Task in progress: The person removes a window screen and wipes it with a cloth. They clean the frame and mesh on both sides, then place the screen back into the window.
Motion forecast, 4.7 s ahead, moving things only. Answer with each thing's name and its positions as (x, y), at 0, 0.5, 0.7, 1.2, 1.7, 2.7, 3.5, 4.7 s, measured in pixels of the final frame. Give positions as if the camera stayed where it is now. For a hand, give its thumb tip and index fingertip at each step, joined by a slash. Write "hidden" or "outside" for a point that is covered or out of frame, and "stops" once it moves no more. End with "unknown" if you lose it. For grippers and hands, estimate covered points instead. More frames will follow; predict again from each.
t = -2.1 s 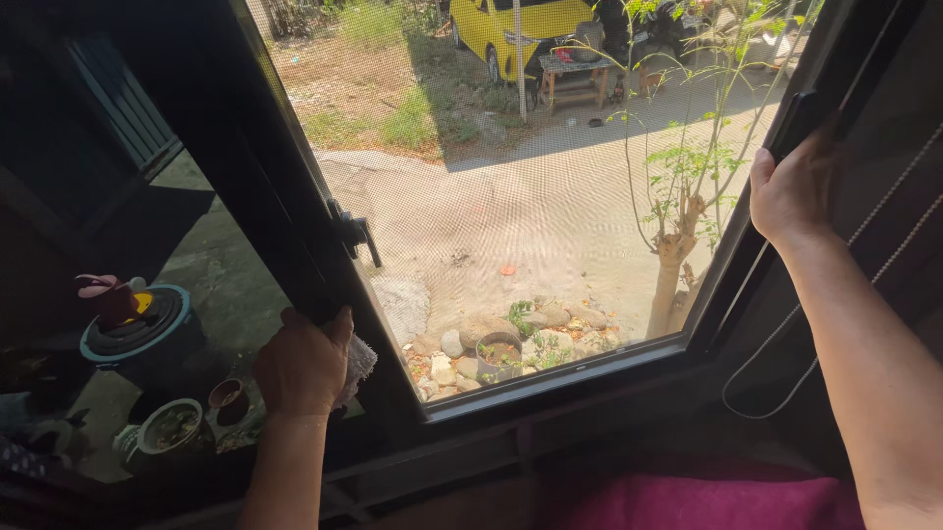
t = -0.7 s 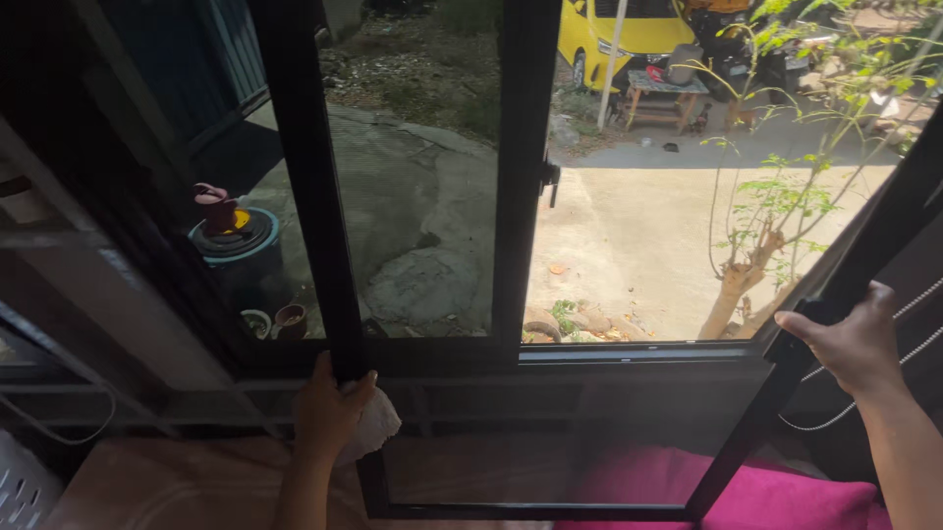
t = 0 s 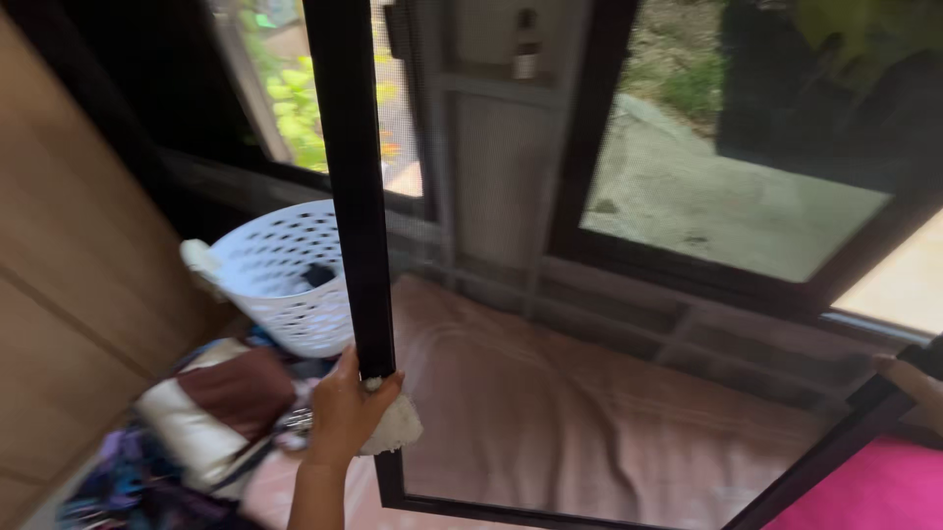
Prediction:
black-framed window screen: (634, 250) (295, 285) (113, 340) outside outside outside outside outside
off-white cleaning cloth: (392, 423) outside outside outside outside outside outside outside
left hand: (399, 374)/(373, 346) (10, 493)/outside outside outside outside outside outside outside
right hand: (859, 362)/(858, 390) (535, 315)/(551, 326) (396, 277)/(415, 268) (152, 210)/(150, 212) outside outside outside outside

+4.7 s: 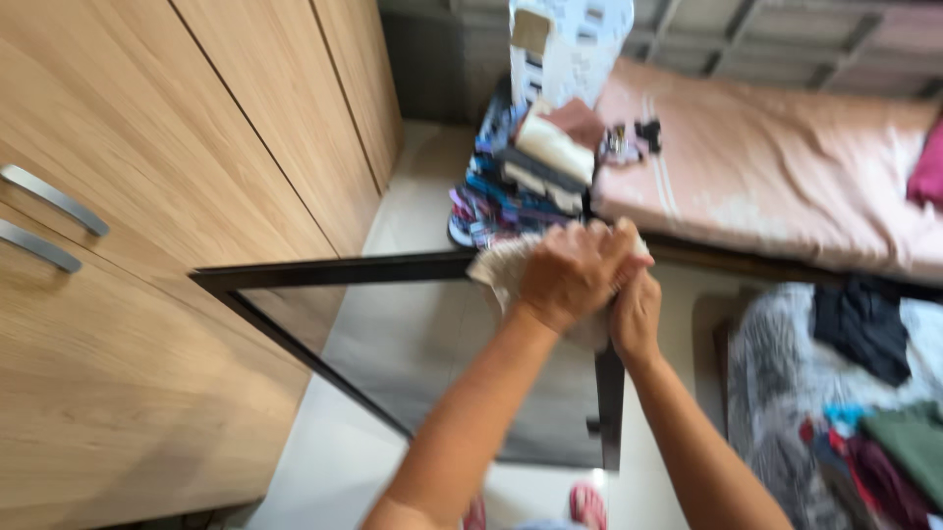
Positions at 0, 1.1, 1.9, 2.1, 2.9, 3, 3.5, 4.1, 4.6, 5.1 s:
black-framed window screen: (457, 361) (452, 346) (478, 361) (475, 373) (471, 377) (454, 374) (481, 366) (534, 380) (528, 395) (471, 368)
off-white cleaning cloth: (513, 268) (405, 278) (356, 288) (296, 292) (356, 284) (397, 290) (309, 292) (307, 308) (314, 313) (375, 287)
left hand: (651, 251)/(626, 222) (378, 225)/(382, 230) (274, 247)/(299, 243) (189, 271)/(223, 246) (454, 285)/(401, 258) (513, 301)/(464, 259) (440, 276)/(420, 256) (389, 285)/(377, 277) (384, 295)/(380, 302) (367, 273)/(367, 281)
right hand: (640, 255)/(606, 265) (566, 236)/(539, 253) (608, 238)/(613, 254) (627, 254)/(610, 257) (606, 253)/(587, 259) (603, 255)/(585, 259) (636, 255)/(614, 261) (750, 288)/(731, 293) (662, 299)/(666, 275) (527, 328)/(539, 300)

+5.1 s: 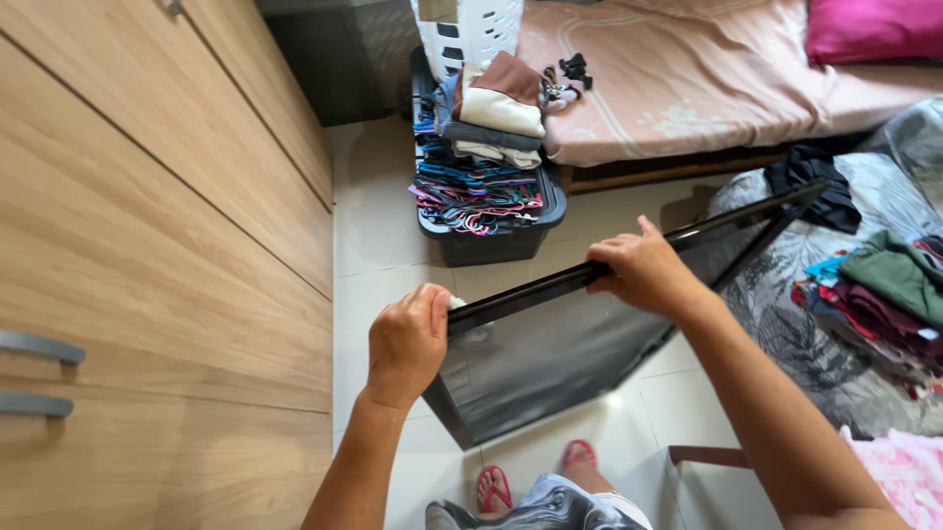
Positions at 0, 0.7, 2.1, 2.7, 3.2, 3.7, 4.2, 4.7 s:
black-framed window screen: (567, 346) (585, 309) (538, 298) (620, 293) (640, 297) (649, 289) (645, 290) (613, 313)
off-white cleaning cloth: (454, 303) (416, 212) (504, 264) (593, 266) (753, 215) (725, 220) (690, 230) (653, 241)
left hand: (444, 293)/(441, 301) (358, 131)/(384, 140) (491, 264)/(494, 268) (580, 271)/(579, 275) (730, 225)/(733, 218) (721, 246)/(708, 224) (759, 207)/(758, 204) (651, 256)/(647, 258)
right hand: (592, 291)/(593, 262) (579, 247)/(596, 249) (576, 230)/(583, 233) (816, 237)/(851, 236) (797, 212)/(796, 209) (793, 206)/(795, 206) (795, 209)/(799, 206) (813, 214)/(816, 214)

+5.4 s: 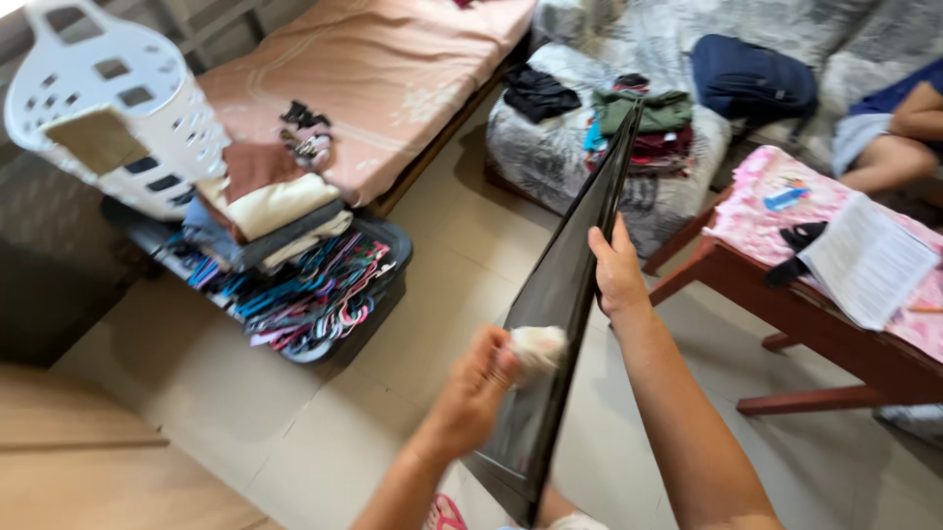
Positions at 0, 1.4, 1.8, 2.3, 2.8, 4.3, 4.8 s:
black-framed window screen: (553, 309) (565, 308) (560, 272) (561, 266) (558, 290) (723, 452) outside
off-white cleaning cloth: (536, 352) (620, 197) (612, 185) (597, 189) (619, 172) (753, 448) outside
left hand: (517, 357)/(519, 360) (681, 194)/(672, 158) (651, 227)/(655, 182) (660, 177)/(654, 179) (648, 231)/(635, 234) (807, 479)/(837, 442) outside
right hand: (593, 231)/(598, 210) (625, 279)/(649, 262) (605, 275)/(638, 247) (587, 291)/(627, 279) (547, 406)/(559, 422) outside outside

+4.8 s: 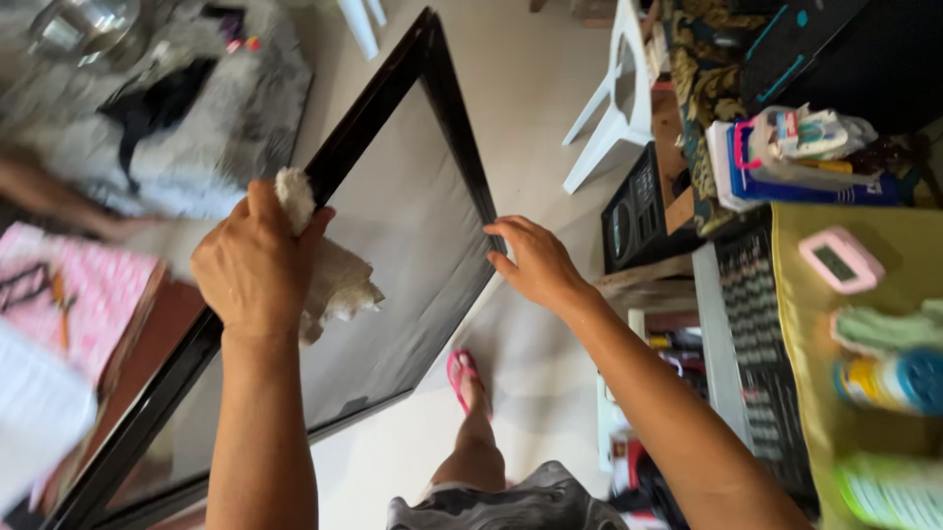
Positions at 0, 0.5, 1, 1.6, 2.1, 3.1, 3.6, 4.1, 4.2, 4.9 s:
black-framed window screen: (361, 272) (410, 161) (393, 139) (349, 185) (277, 371) outside outside outside outside outside
off-white cleaning cloth: (330, 272) (371, 175) (353, 166) (327, 224) (251, 440) outside outside outside outside outside
white plastic chair: (619, 103) (619, 103) (636, 166) (568, 172) (414, 207) (299, 515) outside outside outside hidden
left hand: (329, 217)/(268, 215) (376, 140)/(331, 125) (353, 148)/(319, 128) (312, 203)/(275, 194) (217, 411)/(171, 446) outside outside outside outside outside
right hand: (492, 256)/(490, 230) (573, 169)/(572, 153) (631, 154)/(649, 129) (536, 194)/(536, 176) (462, 246)/(427, 236) (295, 390)/(291, 416) outside outside outside outside

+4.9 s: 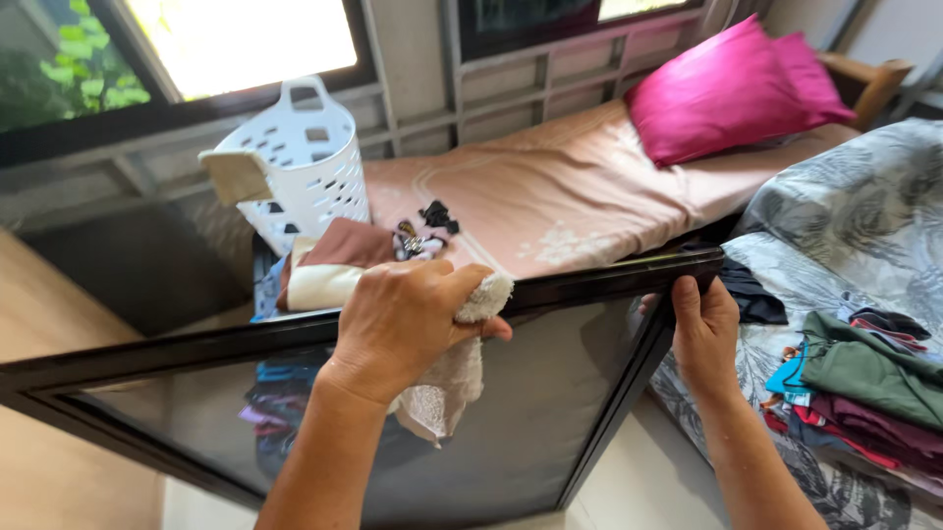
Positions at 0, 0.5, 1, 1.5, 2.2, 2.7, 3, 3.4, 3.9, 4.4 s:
black-framed window screen: (442, 420) (415, 481) (420, 484) (448, 489) (412, 467) (409, 464) (427, 469) (433, 465) (425, 482) (416, 474)
off-white cleaning cloth: (446, 365) (519, 444) (622, 438) (359, 471) (616, 407) (647, 425) (517, 448) (322, 510) (473, 445) (612, 396)
left hand: (509, 331)/(469, 284) (670, 386)/(590, 334) (685, 361)/(623, 316) (361, 386)/(310, 385) (765, 358)/(677, 314) (747, 356)/(666, 318) (574, 378)/(507, 340) (347, 425)/(270, 411) (547, 375)/(468, 352) (796, 351)/(708, 311)
right hand: (681, 277)/(659, 279) (781, 369)/(696, 337) (765, 340)/(682, 311) (770, 345)/(687, 338) (791, 349)/(696, 277) (782, 324)/(699, 283) (797, 321)/(698, 308) (803, 323)/(698, 312) (788, 346)/(688, 323) (803, 356)/(700, 291)

